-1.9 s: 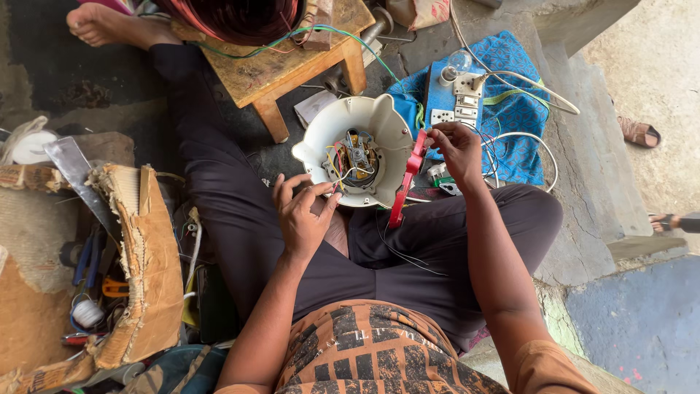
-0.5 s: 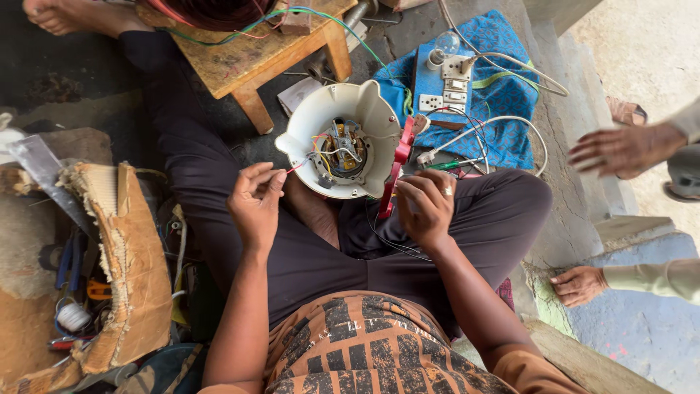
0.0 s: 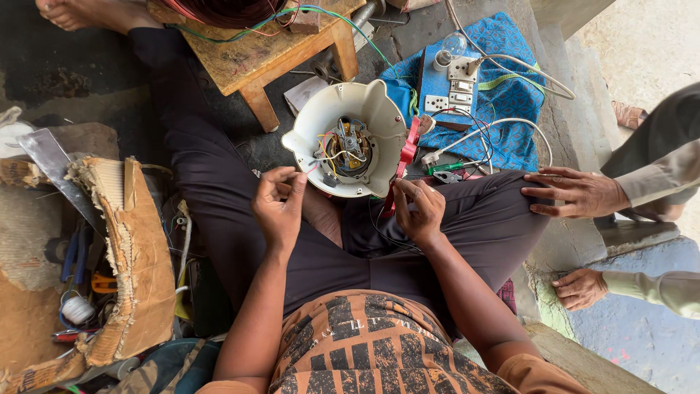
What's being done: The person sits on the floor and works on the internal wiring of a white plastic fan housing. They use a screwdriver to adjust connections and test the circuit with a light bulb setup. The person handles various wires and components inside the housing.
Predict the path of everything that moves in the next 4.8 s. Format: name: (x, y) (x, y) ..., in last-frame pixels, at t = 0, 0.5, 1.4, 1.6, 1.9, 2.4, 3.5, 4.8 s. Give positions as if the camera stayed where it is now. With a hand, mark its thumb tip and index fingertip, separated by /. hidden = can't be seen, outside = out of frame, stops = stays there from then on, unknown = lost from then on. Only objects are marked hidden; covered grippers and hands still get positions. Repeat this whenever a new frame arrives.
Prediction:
red motor wire: (311, 167) (321, 173) (330, 179) (331, 179) (330, 178) (331, 179) (324, 178) (334, 175)
left hand: (305, 176)/(293, 170) (294, 176)/(286, 173) (353, 198)/(347, 191) (353, 199)/(348, 192) (328, 190)/(324, 186) (331, 189)/(323, 184) (298, 191)/(294, 187) (329, 182)/(323, 174)
right hand: (395, 184)/(398, 181) (385, 197)/(415, 170) (392, 187)/(399, 181) stops

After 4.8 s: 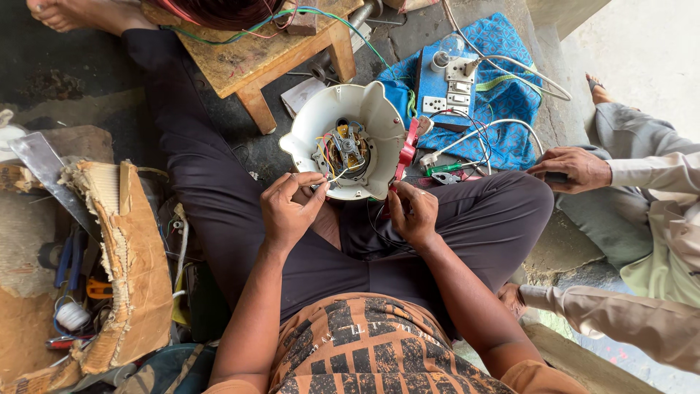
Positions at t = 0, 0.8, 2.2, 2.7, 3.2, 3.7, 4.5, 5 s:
black test leads with white plug: (394, 193) (392, 190) (451, 138) (423, 271) (390, 293) (366, 258) (353, 252) (350, 207)
left hand: (326, 184)/(320, 176) (328, 194)/(319, 181) (324, 192)/(316, 191) (356, 264)/(445, 279) (255, 248)/(282, 285) (71, 290)/(119, 273) (203, 208)/(222, 220) (129, 231)/(173, 232)
right hand: (390, 192)/(396, 185) (389, 190)/(395, 182) (459, 123)/(468, 125) (442, 330)/(418, 347) (563, 333)/(501, 338) (550, 241)/(514, 233) (450, 213)/(457, 203) (482, 140)/(478, 122)

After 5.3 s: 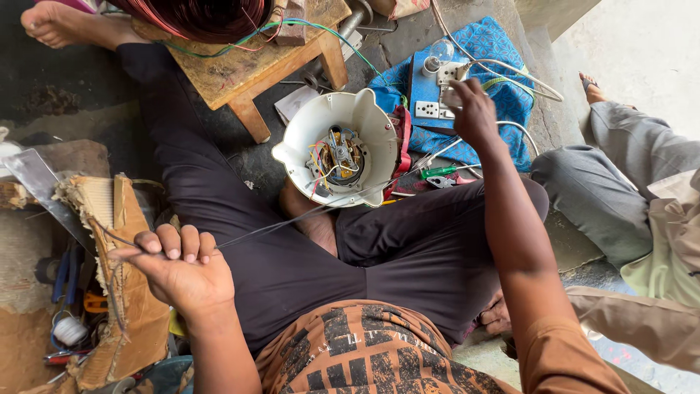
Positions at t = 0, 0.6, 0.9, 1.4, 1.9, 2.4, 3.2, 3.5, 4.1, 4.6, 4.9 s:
black test leads with white plug: (334, 204) (351, 215) (357, 227) (368, 222) (362, 214) (358, 214) (361, 214) (360, 214) (357, 209) stops
left hand: (111, 252)/(160, 249) (175, 224)/(201, 232) (255, 239)/(272, 245) (345, 240)/(353, 244) (278, 227)/(279, 216) (287, 223)/(286, 216) (285, 223)/(287, 217) (287, 224)/(288, 218) (272, 219)/(271, 214) (307, 219)/(304, 213) (307, 217)/(306, 211)
right hand: (454, 107)/(448, 86) (433, 115)/(427, 105) (440, 149)/(445, 157) (362, 238)/(357, 233) (400, 206)/(403, 207) (375, 221)/(380, 221) (376, 185)/(381, 186) stops

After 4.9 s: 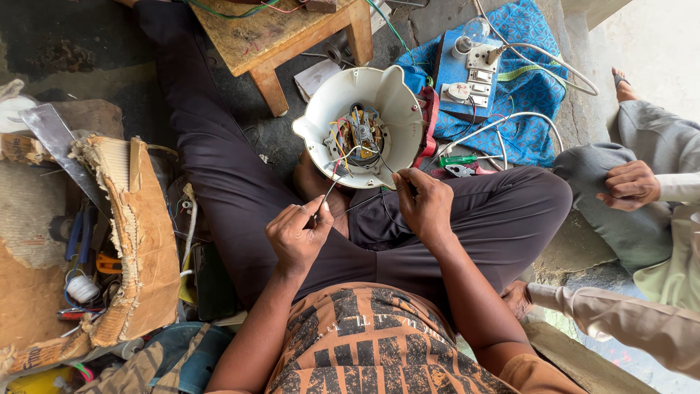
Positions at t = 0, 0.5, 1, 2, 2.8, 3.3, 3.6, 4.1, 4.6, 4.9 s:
black test leads with white plug: (374, 197) (374, 198) (376, 196) (375, 194) (375, 194) (383, 198) stops
left hand: (321, 201)/(320, 195) (322, 200)/(320, 195) (323, 201)/(320, 195) (321, 200)/(318, 195) (313, 201)/(311, 196) (284, 148)/(280, 136) (319, 105)/(318, 97) (328, 105)/(326, 101) stops
right hand: (394, 175)/(400, 176) (395, 175)/(400, 177) (394, 147)/(399, 146) (386, 140)/(390, 143) (405, 149)/(406, 149) (399, 187)/(401, 184) (399, 183)/(400, 179) stops

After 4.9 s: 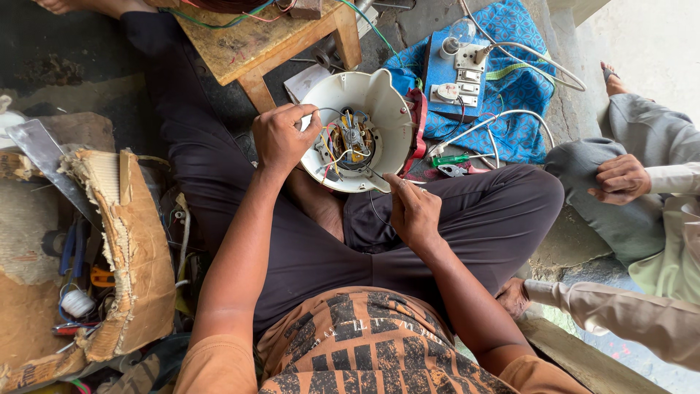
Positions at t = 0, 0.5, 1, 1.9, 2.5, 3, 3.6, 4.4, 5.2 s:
right hand: (393, 185)/(387, 176) (392, 187)/(387, 178) (390, 187)/(386, 177) (393, 176)/(387, 167) (391, 168)/(386, 158) (390, 168)/(385, 159) (393, 182)/(389, 175) (385, 183)/(382, 176) (387, 186)/(383, 177)

